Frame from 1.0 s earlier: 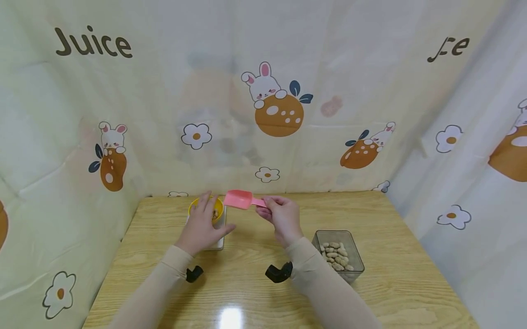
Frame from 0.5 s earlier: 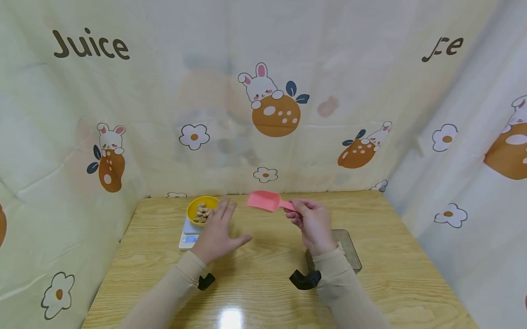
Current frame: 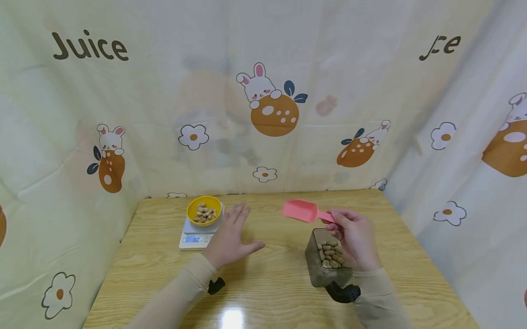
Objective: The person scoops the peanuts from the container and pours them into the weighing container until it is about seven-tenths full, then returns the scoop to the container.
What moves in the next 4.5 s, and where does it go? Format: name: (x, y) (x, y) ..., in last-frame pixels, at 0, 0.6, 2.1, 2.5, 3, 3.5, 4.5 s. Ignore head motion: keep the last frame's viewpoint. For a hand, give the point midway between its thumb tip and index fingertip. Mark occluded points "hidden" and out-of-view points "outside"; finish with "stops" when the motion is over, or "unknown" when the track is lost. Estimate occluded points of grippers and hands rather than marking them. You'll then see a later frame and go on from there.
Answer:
pink plastic scoop: (304, 212) (341, 229) (349, 248) (347, 245) (342, 248) (342, 256) (338, 255)
left hand: (266, 223) (292, 240) (333, 244) stops
right hand: (335, 208) (372, 225) (368, 242) (364, 243) (362, 250) (359, 247) (357, 244)

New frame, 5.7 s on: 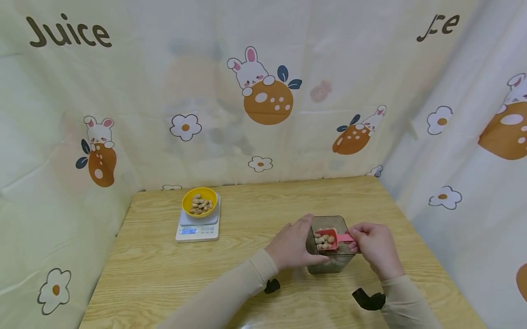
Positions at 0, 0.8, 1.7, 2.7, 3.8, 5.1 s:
pink plastic scoop: (331, 239) (332, 236) (336, 242) (344, 235) (331, 224) (291, 201)
scoopful of peanuts: (325, 241) (326, 238) (329, 245) (338, 235) (327, 225) (286, 202)
left hand: (327, 233) (328, 232) (328, 233) (328, 233) (313, 232) (267, 208)
right hand: (352, 229) (358, 226) (359, 231) (373, 227) (360, 215) (318, 191)

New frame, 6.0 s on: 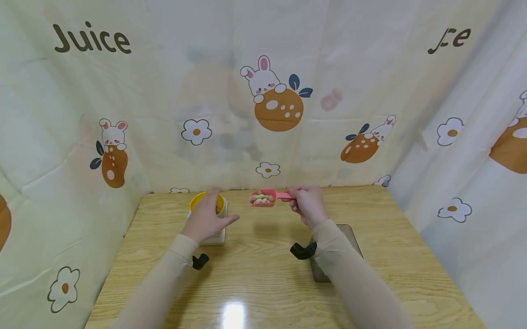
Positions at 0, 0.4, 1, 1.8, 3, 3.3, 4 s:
pink plastic scoop: (266, 197) (250, 196) (232, 195) (225, 190) (240, 195) (262, 192) (334, 218)
scoopful of peanuts: (261, 198) (245, 197) (226, 197) (210, 203) (210, 203) (210, 203) hidden
left hand: (240, 200) (225, 201) (217, 204) (217, 204) (220, 199) (224, 200) (239, 205)
right hand: (294, 188) (278, 187) (258, 185) (243, 182) (267, 187) (291, 185) (363, 211)

